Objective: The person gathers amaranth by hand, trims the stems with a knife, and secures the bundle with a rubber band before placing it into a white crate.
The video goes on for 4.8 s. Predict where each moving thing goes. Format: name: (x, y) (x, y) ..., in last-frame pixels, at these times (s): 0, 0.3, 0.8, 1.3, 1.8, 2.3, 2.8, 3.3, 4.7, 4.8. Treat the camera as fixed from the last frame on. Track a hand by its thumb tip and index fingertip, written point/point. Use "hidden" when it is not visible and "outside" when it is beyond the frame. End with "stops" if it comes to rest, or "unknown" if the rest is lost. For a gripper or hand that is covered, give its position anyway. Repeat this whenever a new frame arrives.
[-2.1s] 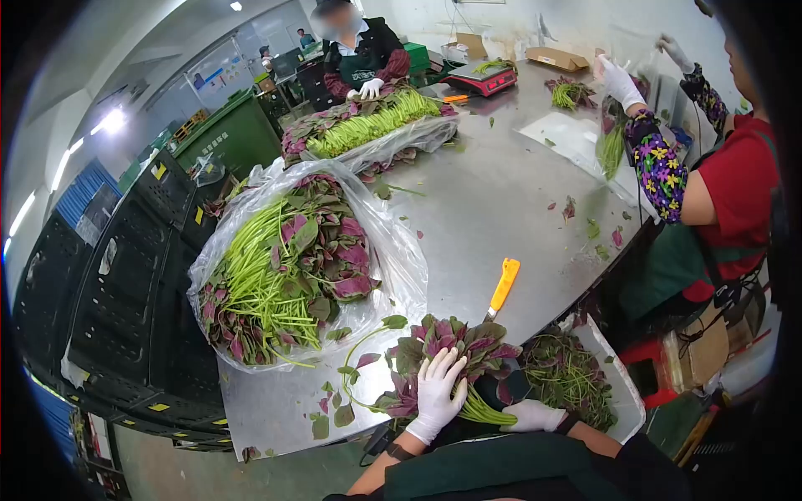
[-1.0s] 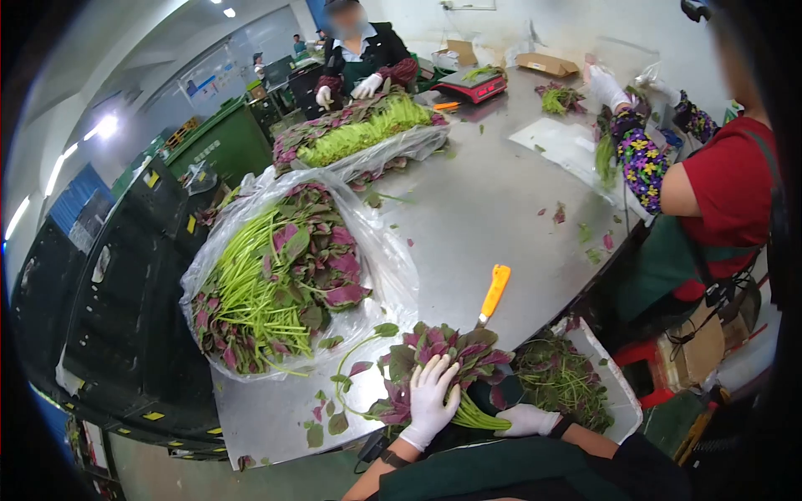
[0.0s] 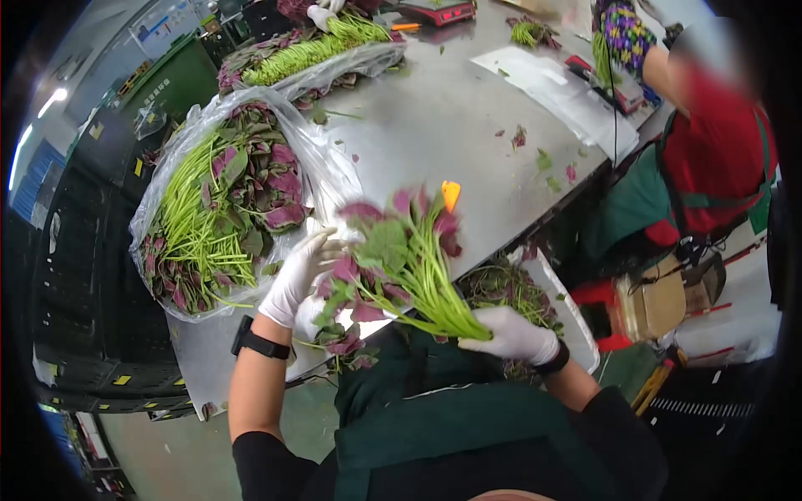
small bunch of amaranth: (407, 266) (390, 260) (401, 272) (397, 279) (407, 284) (415, 282) (418, 281) (402, 282) (465, 258) (463, 260)
left hand: (326, 236)/(334, 228) (348, 243)/(378, 228) (335, 261)/(365, 245) (335, 267)/(361, 252) (319, 227)/(321, 209) (391, 264)/(386, 250) (386, 271)/(392, 260) (331, 256)/(340, 261) (411, 316)/(420, 313) (407, 311)/(413, 312)
right hand: (461, 346)/(465, 332) (457, 347)/(456, 334) (452, 349)/(454, 339) (452, 345)/(452, 336) (468, 342)/(470, 335) (467, 344)/(468, 334) (465, 345)/(464, 333) (461, 346)/(460, 336) (512, 315)/(504, 322) (512, 315)/(504, 322)

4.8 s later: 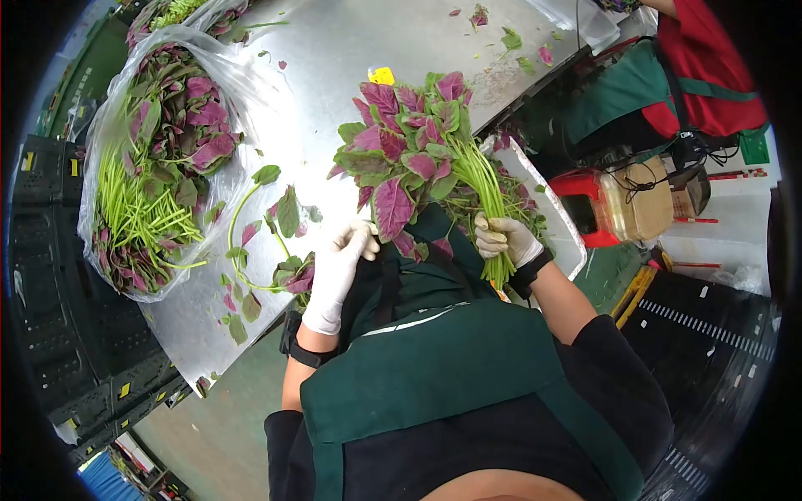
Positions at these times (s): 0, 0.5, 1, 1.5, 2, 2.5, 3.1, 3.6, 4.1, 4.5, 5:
small bunch of amaranth: (426, 157) (427, 155) (434, 155) (434, 150) (439, 143) (437, 154) (437, 149) (425, 151) (450, 145) (462, 120) (472, 133)
left hand: (366, 230)/(374, 229) (362, 166)/(360, 161) (385, 207)/(394, 183) (413, 215)/(398, 209) (404, 211)/(419, 205) (335, 234)/(352, 221) (463, 229)/(464, 228) (456, 251)/(457, 244) (470, 252)/(477, 239) (448, 253)/(454, 242) (445, 254)/(450, 243)
right hand: (494, 219)/(485, 228) (495, 219)/(484, 228) (495, 220)/(484, 229) (492, 221)/(481, 229) (490, 221)/(480, 229) (498, 216)/(493, 227) (492, 219)/(479, 216) (489, 211)/(505, 184) (499, 183)/(475, 189) (507, 196)/(479, 206) (508, 207)/(484, 217)

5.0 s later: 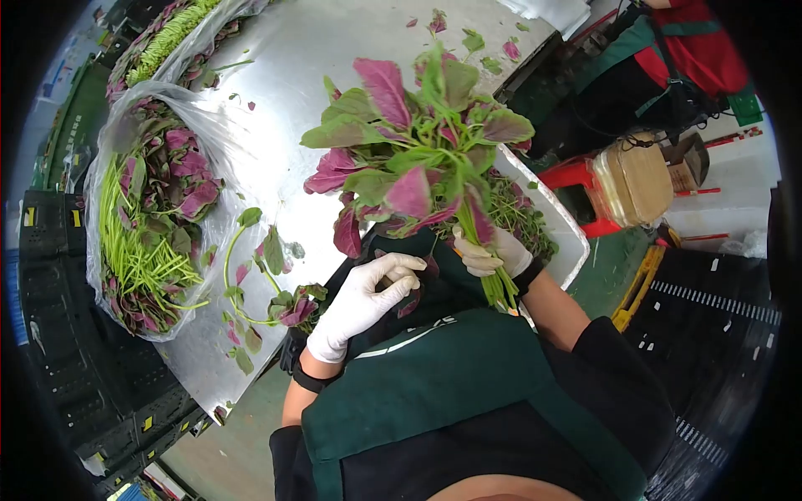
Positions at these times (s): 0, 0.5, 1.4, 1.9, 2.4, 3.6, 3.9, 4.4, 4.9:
small bunch of amaranth: (426, 157) (449, 146) (430, 157) (469, 18) outside (356, 7) stops
orange-yellow utility knife: (344, 111) (344, 111) (344, 111) (344, 111) (344, 111) (298, 203) (295, 202) stops
leafy amaranth sprig: hidden hidden hidden hidden hidden (141, 197) (141, 197) (183, 201) (200, 187)
left hand: (414, 281)/(421, 269) (412, 279)/(419, 267) (376, 261)/(382, 247) (347, 248)/(340, 221) (351, 243)/(342, 217) (175, 282)/(161, 268) (149, 272)/(125, 269) (213, 259)/(206, 245) (207, 218)/(169, 201)
right hand: (479, 223)/(455, 237) (487, 220)/(464, 232) (473, 225)/(453, 239) (540, 64)/(533, 74) outside (338, 202)/(312, 176) stops

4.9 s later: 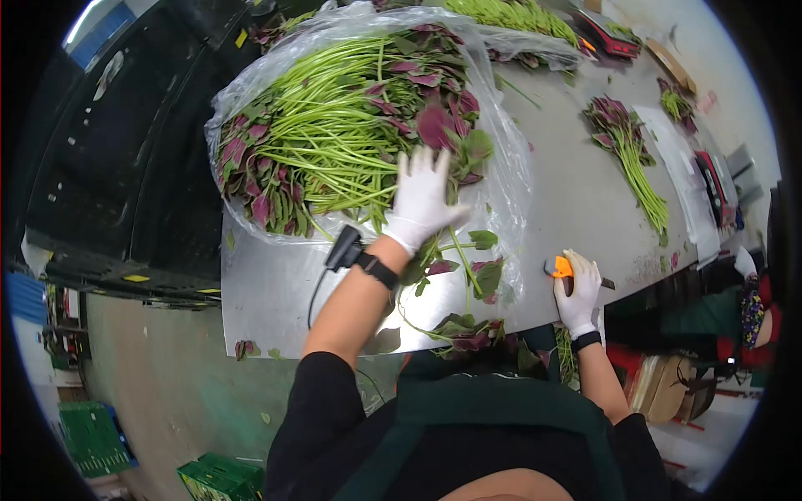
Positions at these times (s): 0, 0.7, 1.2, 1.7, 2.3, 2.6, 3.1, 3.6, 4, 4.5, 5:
orange-yellow utility knife: (574, 271) (590, 278) (683, 295) (581, 271) (543, 269) (544, 269) (541, 269) (541, 267) stops
thick bunch of amaranth: hidden hidden hidden hidden (373, 57) (382, 45) (390, 48) (385, 37) (398, 48) (395, 56) (385, 29)
leafy amaranth sprig: (457, 163) (514, 208) (566, 304) hidden hidden hidden hidden hidden hidden hidden hidden
curved amaranth stalk: (406, 316) (406, 316) (413, 296) (426, 298) stops
left hand: (462, 199)/(445, 148) (483, 235)/(507, 190) (584, 372)/(608, 367) (523, 250)/(530, 240) (368, 71)/(359, 42) (378, 72)/(372, 26) (378, 68)/(377, 37) (366, 38)/(375, 20) (378, 51)/(381, 29) (381, 69)/(386, 34) (370, 22)/(377, 1)
right hand: (560, 281)/(568, 254) (584, 285)/(598, 267) (683, 303)/(702, 282) (587, 285)/(593, 259) (542, 275)/(535, 253) stops

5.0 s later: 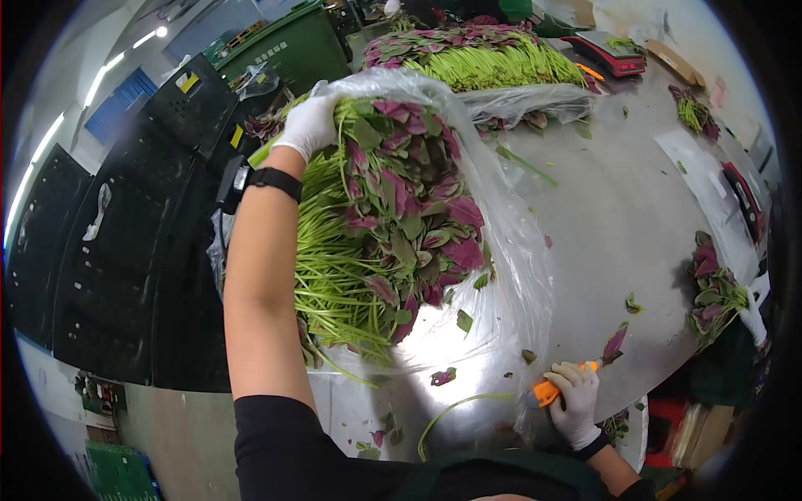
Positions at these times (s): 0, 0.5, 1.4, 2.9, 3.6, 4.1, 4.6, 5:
orange-yellow utility knife: (559, 385) (560, 385) (560, 390) (580, 381) stops
thick bunch of amaranth: (357, 135) (420, 167) (447, 211) (547, 417) (505, 405) (485, 432) (487, 425) (497, 443)
left hand: (340, 130)/(343, 100) (407, 179)/(396, 151) (431, 189)/(439, 169) (451, 436)/(445, 428) (458, 472)/(459, 462) (470, 439)/(459, 433) (374, 411)/(400, 417) outside/(552, 468)
right hand: (557, 397)/(551, 377) (558, 396)/(552, 378) (556, 401)/(553, 382) (563, 415)/(530, 403) (538, 395)/(509, 396) (527, 407)/(490, 401) (512, 415)/(472, 418) (533, 400)/(483, 405)

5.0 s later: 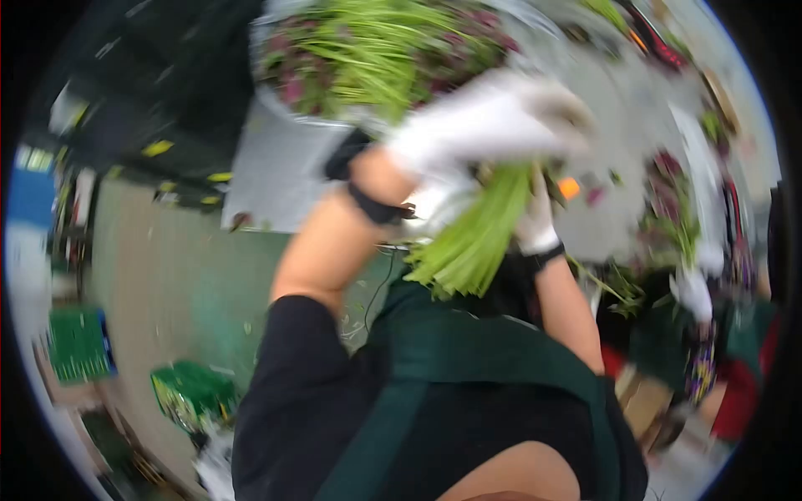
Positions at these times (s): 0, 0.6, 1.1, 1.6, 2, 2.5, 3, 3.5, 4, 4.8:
thick bunch of amaranth: (495, 207) (508, 152) (523, 165) (512, 118) (504, 135) (493, 160) (493, 161) (497, 157) (492, 165) (533, 149)
left hand: (578, 154)/(579, 124) (502, 184)/(505, 171) (521, 201)/(521, 176) (512, 214)/(512, 172) (520, 199)/(523, 174) (490, 216)/(494, 191) (489, 215)/(496, 196) (501, 228)/(503, 200) (482, 220)/(486, 201) (499, 225)/(498, 196)
right hand: (536, 165)/(492, 156) (512, 120)/(492, 120) (518, 166)/(512, 152) (493, 196)/(525, 151) (507, 175)/(511, 159) (512, 203)/(522, 201) (532, 192)/(523, 202) (496, 206)/(488, 194) (499, 219)/(492, 206) (543, 237)/(545, 214)

